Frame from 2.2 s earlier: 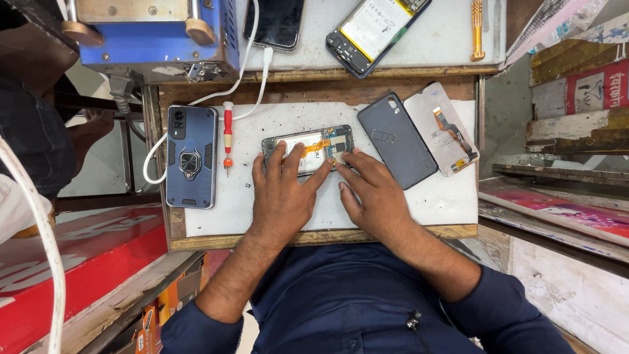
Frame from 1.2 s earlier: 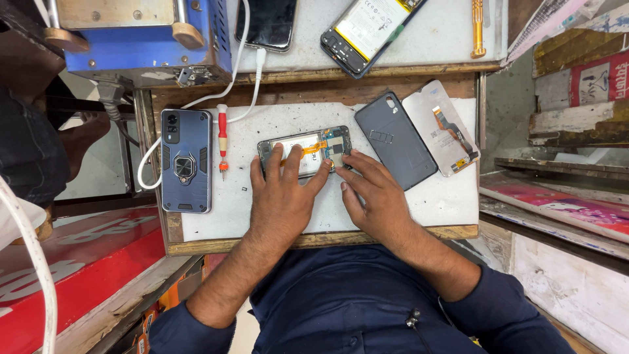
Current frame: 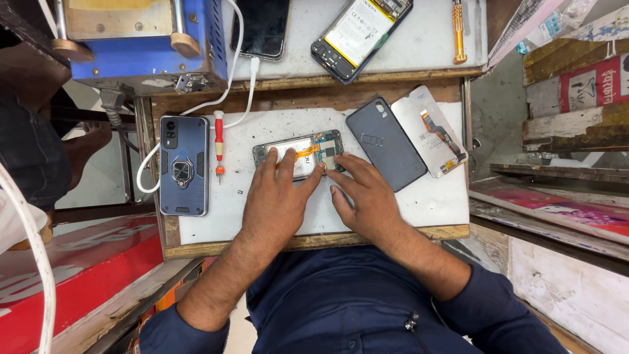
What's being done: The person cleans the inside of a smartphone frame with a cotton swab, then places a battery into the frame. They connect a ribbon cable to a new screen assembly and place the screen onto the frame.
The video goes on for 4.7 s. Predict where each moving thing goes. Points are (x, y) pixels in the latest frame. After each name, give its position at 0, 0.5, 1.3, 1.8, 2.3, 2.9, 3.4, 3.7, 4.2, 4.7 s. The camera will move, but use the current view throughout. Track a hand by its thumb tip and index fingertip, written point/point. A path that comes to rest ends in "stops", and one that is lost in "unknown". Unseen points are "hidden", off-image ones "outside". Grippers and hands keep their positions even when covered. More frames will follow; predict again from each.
left hand: (299, 186)/(319, 164) (305, 187)/(321, 165) (312, 186)/(314, 158) (314, 185)/(315, 162) (315, 185)/(318, 164) (312, 184)/(316, 164) (314, 185)/(317, 163) (314, 184)/(317, 164) (315, 182)/(321, 159) (306, 178)/(298, 140)
right hand: (335, 190)/(330, 170) (337, 191)/(331, 172) (334, 175)/(328, 160) (396, 277)/(382, 252) outside (529, 236)/(536, 218) (536, 234)/(543, 220) (561, 238)/(567, 225) (583, 251)/(590, 241) (589, 252)/(593, 243)

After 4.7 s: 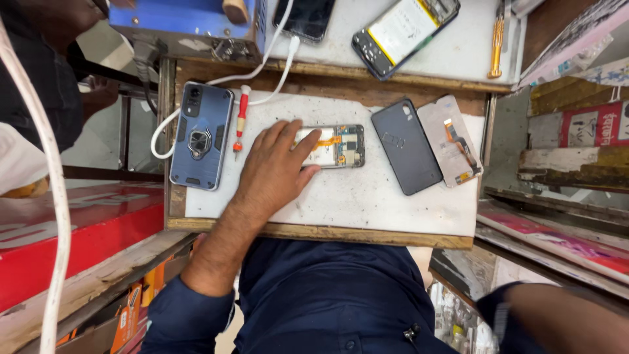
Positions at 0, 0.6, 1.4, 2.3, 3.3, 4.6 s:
opened phone frame with battery and orange ribbon cable: (318, 147) (322, 154) (337, 164) (326, 174) (327, 175) (320, 140)
left hand: (317, 170)/(316, 130) (327, 185)/(316, 145) (320, 173)/(321, 156) (337, 181)/(334, 173) (311, 183)/(281, 150) (310, 144)/(299, 111)
right hand: (586, 279)/(592, 272) (342, 193)/(338, 155) (357, 202)/(357, 159) (343, 192)/(346, 175) (343, 204)/(344, 180) (397, 171)/(397, 147)

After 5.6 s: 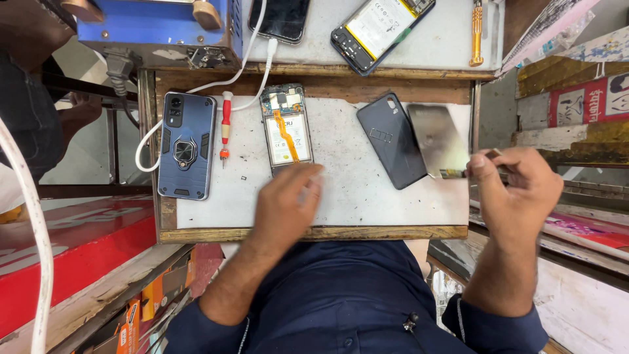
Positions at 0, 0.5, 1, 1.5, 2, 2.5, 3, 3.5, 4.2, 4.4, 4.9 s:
dark gray phone back cover: (393, 140) (393, 140) (393, 140) (393, 140) (393, 140) (393, 140) (393, 140) (356, 119) (352, 114) stops
silver-backed screen assembly with flex cable: (439, 141) (395, 191) (395, 187) (408, 190) (410, 191) (412, 198) (430, 199) (421, 190) (405, 190) (404, 192) (397, 199)
left hand: (318, 181)/(318, 168) (349, 193)/(361, 169) (331, 205)/(325, 181) (317, 191)/(315, 184) (307, 170)/(304, 157) (273, 175)/(268, 162) (355, 171)/(368, 149) (342, 145)/(342, 142) (193, 86)/(187, 76) (196, 60)/(184, 60) (260, 135)/(257, 131)
right hand: (480, 155)/(488, 163) (342, 209)/(344, 202) (335, 200)/(324, 176) (335, 196)/(340, 184) (331, 180)/(332, 175) (335, 179)/(336, 169) (387, 181)/(393, 171) (358, 204)/(349, 200) (326, 165)/(319, 148) (331, 164)/(325, 147) (332, 167)/(329, 164)

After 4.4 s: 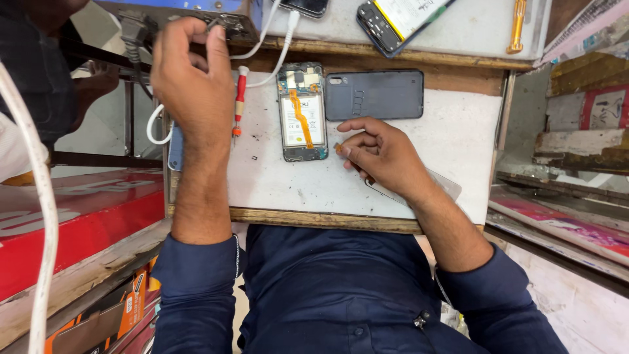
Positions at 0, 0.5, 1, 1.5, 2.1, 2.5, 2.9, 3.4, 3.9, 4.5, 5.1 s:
silver-backed screen assembly with flex cable: (423, 184) (415, 192) stops
left hand: (217, 30)/(204, 30) (278, 114)/(274, 110) (334, 154)/(330, 142) (334, 147)/(343, 135) (337, 150)/(341, 143) (340, 154)/(343, 143) stops
right hand: (348, 151)/(343, 132) (349, 153)/(345, 150) stops

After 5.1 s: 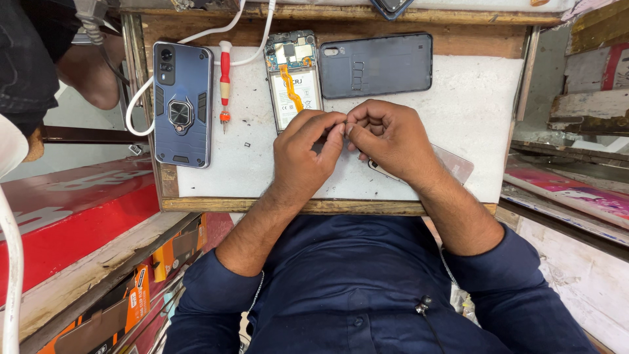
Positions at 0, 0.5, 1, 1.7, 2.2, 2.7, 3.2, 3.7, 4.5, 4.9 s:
left hand: (341, 127)/(341, 117) (338, 127)/(340, 114) (341, 128)/(341, 114) (339, 128)/(340, 116) (341, 129)/(343, 118) (342, 131)/(343, 120) (344, 130)/(346, 121) (341, 126)/(343, 117) (353, 128)/(354, 117) (352, 127)/(354, 110)
right hand: (348, 127)/(347, 127) (353, 124)/(350, 122) (355, 123)/(352, 121) (353, 123)/(351, 121) (355, 125)/(352, 123) (355, 126)/(353, 124) (355, 128)/(351, 126) (360, 124)/(356, 122) (370, 117)/(365, 116) (366, 119)/(362, 121)

